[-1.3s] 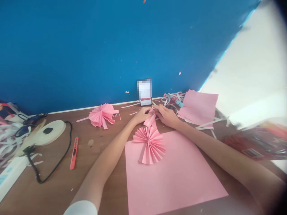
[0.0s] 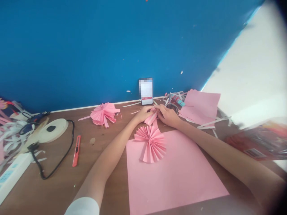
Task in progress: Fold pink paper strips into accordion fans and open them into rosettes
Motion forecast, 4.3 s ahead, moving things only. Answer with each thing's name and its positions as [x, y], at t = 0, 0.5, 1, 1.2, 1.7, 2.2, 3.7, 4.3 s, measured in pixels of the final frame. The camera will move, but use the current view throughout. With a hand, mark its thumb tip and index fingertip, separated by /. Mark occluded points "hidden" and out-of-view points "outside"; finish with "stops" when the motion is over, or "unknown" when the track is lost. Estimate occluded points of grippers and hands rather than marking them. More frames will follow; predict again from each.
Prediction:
folded pink paper strip: [151, 117] [150, 114] [151, 116] [152, 111] [142, 104] [152, 107] [155, 110] [155, 111]
left hand: [156, 110]/[157, 112] [153, 107]/[154, 109] [156, 109]/[155, 111] [151, 105]/[152, 106] [139, 99]/[140, 100] [148, 103]/[147, 102] [155, 109]/[155, 107] [155, 111]/[156, 111]
right hand: [158, 112]/[154, 108] [160, 113]/[155, 109] [158, 111]/[156, 111] [159, 111]/[157, 113] [167, 106]/[166, 104] [155, 115]/[155, 102] [163, 107]/[161, 106] [158, 111]/[157, 110]

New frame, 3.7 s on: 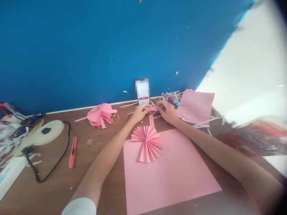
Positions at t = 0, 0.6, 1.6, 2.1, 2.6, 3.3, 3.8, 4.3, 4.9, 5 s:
folded pink paper strip: [152, 110] [152, 111] [151, 107] [146, 106] [142, 113] hidden hidden [145, 117] stops
thin white tape roll: [167, 108] [167, 108] [167, 108] [167, 108] [163, 107] [159, 106] [161, 105] [157, 108] stops
left hand: [151, 109]/[152, 107] [151, 112]/[153, 111] [148, 107]/[148, 106] [141, 105]/[142, 102] [138, 110]/[142, 110] [156, 111]/[156, 105] [158, 112]/[157, 101] [154, 111]/[152, 104] stops
right hand: [158, 107]/[157, 106] [155, 111]/[153, 110] [156, 109]/[161, 114] [166, 101]/[164, 100] [168, 106]/[165, 103] [163, 105]/[162, 105] [165, 105]/[163, 104] [163, 106]/[161, 105] stops

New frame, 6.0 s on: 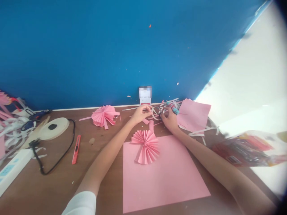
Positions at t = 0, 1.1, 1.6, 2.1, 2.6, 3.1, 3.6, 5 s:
pleated pink paper fan: [146, 145] [146, 145] [149, 151] [154, 124] [154, 114] [155, 114] [154, 117] [147, 113]
left hand: [153, 113]/[150, 113] [142, 131]/[145, 125] [143, 145]/[159, 141] [152, 128]/[158, 121] [152, 115]/[155, 118] [154, 113]/[156, 115] unknown
right hand: [163, 113]/[163, 109] [157, 116]/[157, 118] [157, 115]/[157, 118] [161, 115]/[159, 116] [172, 106]/[166, 105] [164, 108]/[164, 102] [159, 112]/[162, 104] [164, 104]/[159, 104]

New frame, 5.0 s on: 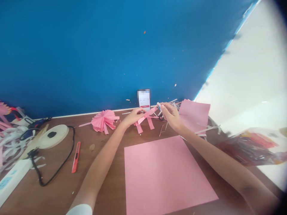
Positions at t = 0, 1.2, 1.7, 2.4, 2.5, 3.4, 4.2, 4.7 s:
pleated pink paper fan: [147, 116] [149, 121] [149, 124] [149, 126] [149, 126] [149, 125] [146, 122] [146, 123]
left hand: [145, 115]/[147, 114] [149, 118]/[150, 118] [152, 121]/[153, 121] [151, 124]/[153, 123] [150, 124]/[153, 123] [150, 124]/[153, 123] [146, 122]/[149, 120] [145, 122]/[148, 120]
right hand: [162, 106]/[158, 106] [155, 121]/[154, 123] [156, 121]/[155, 124] [156, 123]/[155, 126] [156, 123]/[155, 126] [156, 125]/[154, 127] [158, 119]/[159, 121] [161, 117]/[162, 121]

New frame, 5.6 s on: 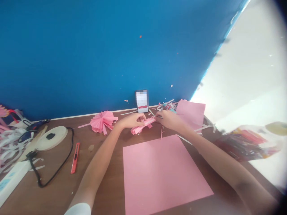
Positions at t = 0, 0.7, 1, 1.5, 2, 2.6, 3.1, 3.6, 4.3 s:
pleated pink paper fan: [143, 125] [137, 130] [136, 132] [134, 133] [137, 136] [133, 134] [138, 127] [147, 120] [146, 114]
left hand: [144, 124]/[146, 122] [150, 124]/[152, 121] [149, 123]/[150, 123] [149, 122]/[151, 125] [149, 122]/[150, 124] [148, 124]/[150, 125] [144, 114]/[147, 114] [139, 108]/[139, 109] [134, 108]/[134, 109]
right hand: [156, 117]/[157, 119] [152, 121]/[152, 123] [152, 121]/[152, 122] [153, 121]/[153, 122] [153, 121]/[152, 121] [151, 124]/[152, 126] [162, 108]/[159, 105] [151, 115]/[160, 103] [155, 113]/[164, 100]

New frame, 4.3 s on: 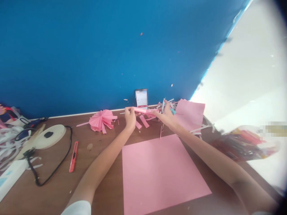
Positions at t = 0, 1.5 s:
pleated pink paper fan: [145, 113] [150, 117]
left hand: [133, 107]/[133, 108] [144, 117]/[148, 113]
right hand: [155, 112]/[164, 99] [159, 106]/[156, 106]

